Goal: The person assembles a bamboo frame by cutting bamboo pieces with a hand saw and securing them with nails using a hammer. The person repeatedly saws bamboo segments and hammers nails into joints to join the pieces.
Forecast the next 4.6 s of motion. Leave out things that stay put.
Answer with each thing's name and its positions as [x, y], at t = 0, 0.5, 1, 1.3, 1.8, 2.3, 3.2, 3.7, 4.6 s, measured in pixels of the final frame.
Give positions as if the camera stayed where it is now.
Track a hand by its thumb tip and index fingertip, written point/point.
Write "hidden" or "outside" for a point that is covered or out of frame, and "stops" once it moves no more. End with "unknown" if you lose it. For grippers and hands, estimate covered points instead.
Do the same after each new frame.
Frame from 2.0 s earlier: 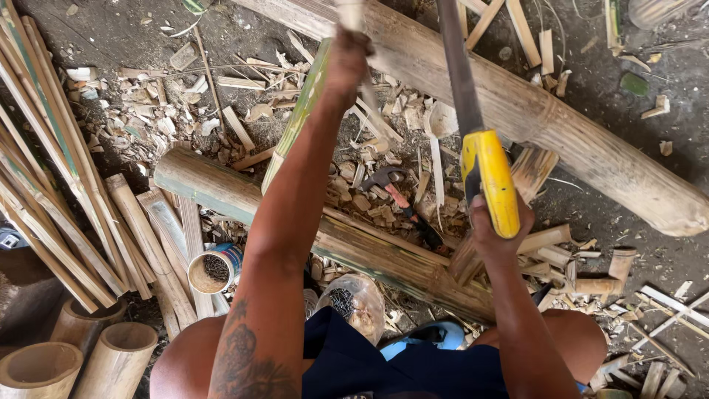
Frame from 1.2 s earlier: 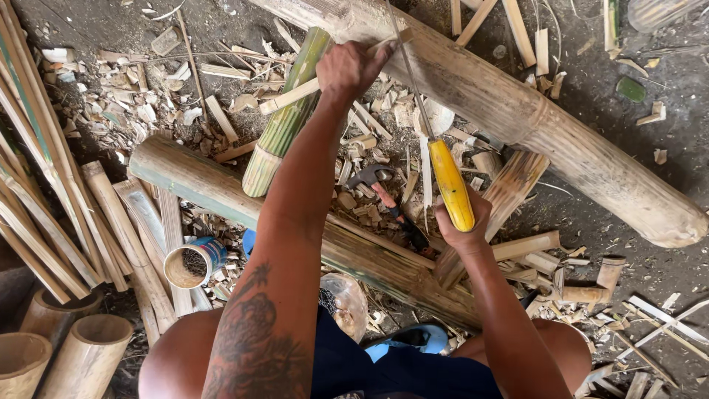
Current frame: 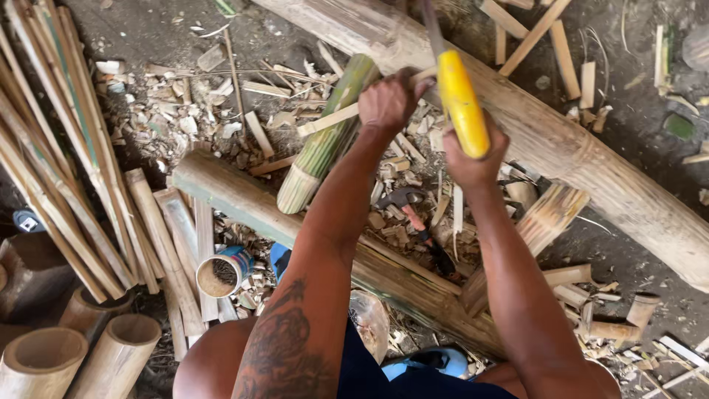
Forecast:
hand saw with yellow handle: [443, 55] [468, 111] [441, 156] [451, 196] [441, 158] [441, 146] [555, 171] [546, 213] [546, 213]
thin flat bamboo strip: [363, 106] [412, 85] [415, 73] [418, 73] [408, 61] [409, 60] [386, 200] [375, 269] [378, 265]
left hand: [426, 78]/[409, 74] [408, 89]/[407, 92] [409, 74]/[394, 102] [405, 76]/[400, 95] [397, 66]/[395, 74] [405, 66]/[400, 75] [370, 204]/[389, 196] [355, 282]/[371, 275] [346, 309]/[345, 304]
right hand: [460, 134]/[461, 123] [484, 177]/[482, 167] [456, 219]/[457, 217] [471, 271]/[474, 258] [461, 242]/[462, 242] [460, 216]/[461, 208] [539, 193]/[542, 172] [434, 256]/[443, 242] [436, 262]/[454, 242]

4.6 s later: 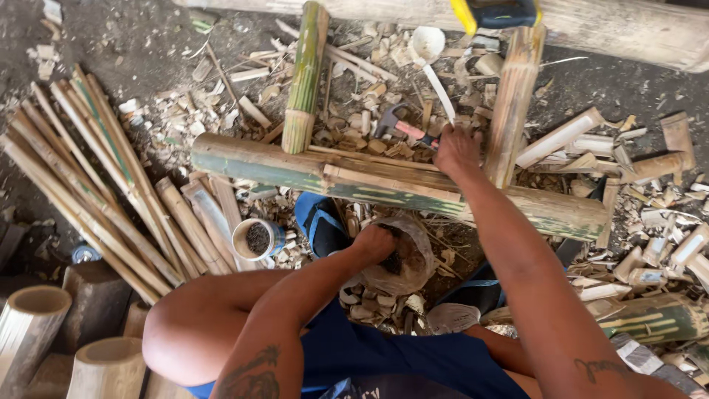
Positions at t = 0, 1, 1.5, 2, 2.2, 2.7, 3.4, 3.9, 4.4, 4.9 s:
claw hammer with red and black handle: [419, 134] [415, 187] [381, 186] [367, 192] [368, 180] [368, 191] [462, 207] [484, 216] [458, 181] [491, 190]
left hand: [382, 250]/[380, 249] [332, 166]/[330, 162] [333, 169]/[332, 164] [334, 171]/[333, 164] [335, 172]/[334, 165] [332, 172]/[332, 164] [382, 256]/[380, 255] [387, 255]/[400, 253] [399, 241]/[405, 240] [467, 189]/[469, 184]
right hand: [442, 154]/[449, 129] [408, 213]/[413, 207] [378, 214]/[377, 194] [367, 220]/[354, 183] [364, 215]/[351, 186] [367, 216]/[361, 181] [451, 238]/[464, 215] [473, 242]/[488, 223] [455, 204]/[466, 200] [485, 215]/[495, 199]

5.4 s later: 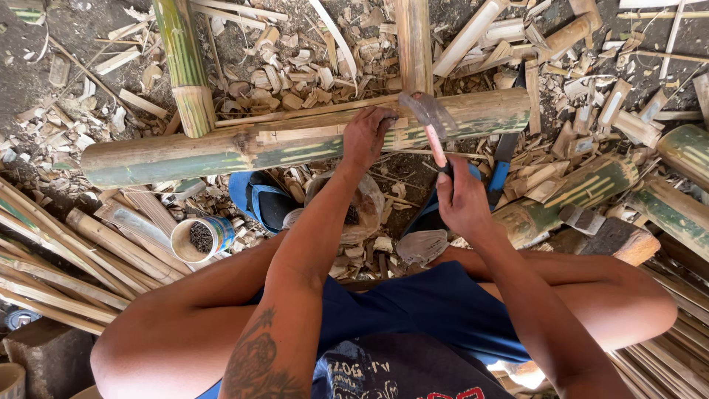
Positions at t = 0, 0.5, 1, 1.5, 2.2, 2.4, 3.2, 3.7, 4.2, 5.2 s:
claw hammer with red and black handle: [438, 150] [426, 151] [444, 161] [370, 121] [406, 106] [417, 110] [429, 151] [427, 157] [418, 149] [448, 73]
thin flat bamboo strip: [330, 131] [331, 132] [331, 131] [373, 122] [373, 122] [373, 122] [383, 124] [383, 126] [382, 124] [433, 29]
left hand: [390, 119]/[391, 116] [389, 122]/[392, 118] [393, 122]/[392, 119] [346, 180]/[354, 169] [332, 204]/[330, 203] [328, 205]/[325, 207] [386, 124]/[383, 120] [386, 126]/[384, 123] [385, 126]/[383, 122] [364, 10]/outside
right hand: [441, 174]/[445, 154] [435, 179]/[439, 166] [438, 182]/[447, 161] [373, 151]/[382, 123] [408, 130]/[413, 109] [415, 138]/[421, 113] [429, 178]/[434, 156] [426, 177]/[433, 159] [422, 177]/[430, 162] [426, 94]/[436, 90]

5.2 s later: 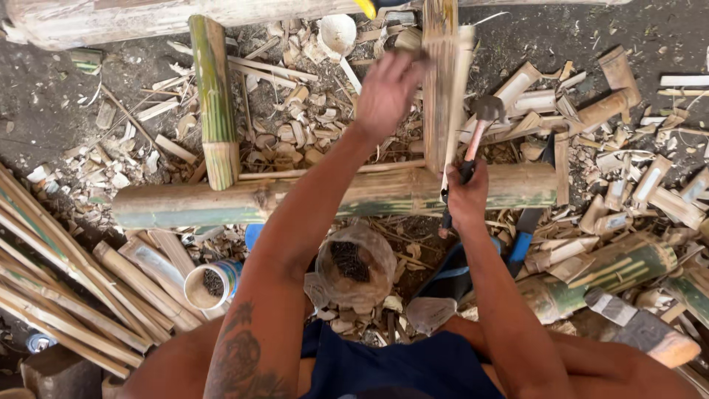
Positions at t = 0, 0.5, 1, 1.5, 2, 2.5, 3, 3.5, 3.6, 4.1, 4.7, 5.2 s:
hand saw with yellow handle: [379, 6] outside outside stops
claw hammer with red and black handle: [472, 150] [468, 132] [463, 128] [504, 122] [485, 31] [464, 9] [387, 61] [404, 91] [413, 100] [397, 103] [364, 96] [358, 102]
thin flat bamboo strip: [459, 105] [445, 75] [433, 76] [418, 78] [421, 86] [424, 72] [423, 76] [424, 73] [422, 57] [424, 64] [424, 71] [427, 69]
left hand: [391, 88]/[432, 58] [297, 36]/outside [372, 69]/[365, 48] [417, 96]/[404, 77] [423, 115]/[414, 103] [422, 116]/[416, 101] [452, 94]/[409, 99] [451, 105]/[434, 101] [451, 108]/[435, 104] [455, 102]/[424, 103] [453, 103]/[415, 98] [457, 107]/[421, 100]
right hand: [448, 168]/[458, 165] [437, 152]/[452, 147] [432, 146]/[448, 142] [467, 137]/[486, 128] [477, 50]/[481, 31] [470, 28]/[470, 7] [398, 64]/[381, 55] [399, 105]/[385, 123] [409, 112]/[402, 132] [404, 102]/[389, 114] [349, 114]/[346, 124] [356, 110]/[351, 112]

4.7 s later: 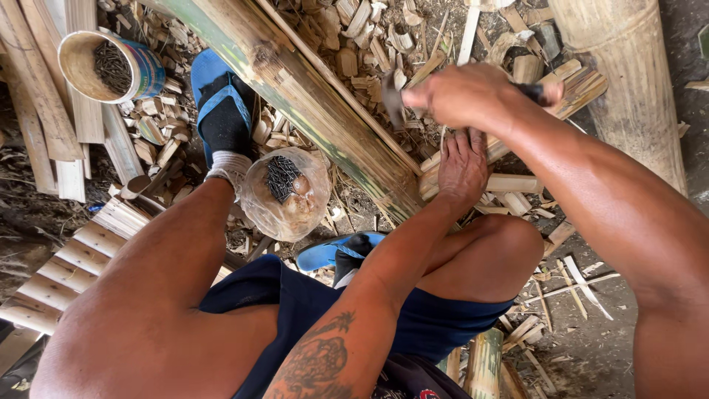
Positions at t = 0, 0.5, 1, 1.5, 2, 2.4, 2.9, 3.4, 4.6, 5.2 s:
claw hammer with red and black handle: [460, 98] [448, 90] [458, 90] [464, 124] [605, 125] [582, 116] [614, 61] [593, 15] outside [529, 87]
thin flat bamboo strip: [504, 113] [508, 115] [516, 110] [516, 111] [591, 126] [584, 124] [565, 94] [542, 90] [562, 105] [530, 124]
left hand: [488, 162]/[473, 124] [486, 166]/[475, 131] [483, 167]/[473, 136] [484, 165]/[482, 136] [514, 145]/[484, 110] [531, 148]/[513, 86] [533, 148]/[509, 100] [535, 145]/[509, 104] [464, 193]/[447, 137] [459, 200]/[447, 144]
right hand: [433, 98]/[415, 94] [439, 96]/[431, 87] [425, 99]/[426, 98] [444, 125]/[430, 115] [600, 139]/[621, 119] [580, 134]/[604, 111] [631, 80]/[640, 36] [588, 24]/[562, 0] [595, 38]/[570, 2] [518, 68]/[487, 58]

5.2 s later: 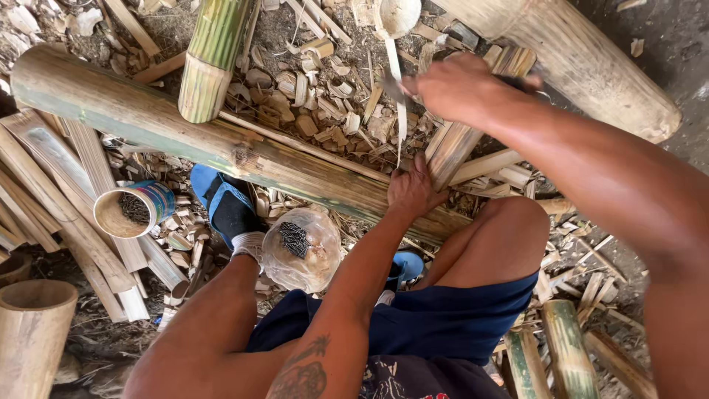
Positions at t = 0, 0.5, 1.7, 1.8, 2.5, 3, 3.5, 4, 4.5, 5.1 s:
claw hammer with red and black handle: [454, 85] [424, 75] [436, 88] [443, 98] [469, 104] [462, 82] stops
thin flat bamboo strip: [445, 130] [440, 136] [449, 127] [465, 130] stops
left hand: [449, 197]/[418, 154] [445, 199]/[416, 156] [445, 193]/[420, 148] [430, 171]/[416, 145] [417, 43]/[392, 25] outside outside outside outside [275, 13]/outside
right hand: [431, 80]/[405, 80] [399, 94]/[406, 91] [431, 94]/[424, 94] [432, 98]/[431, 102] [448, 39]/[445, 23] outside outside outside outside/[295, 3] [237, 88]/[246, 82]

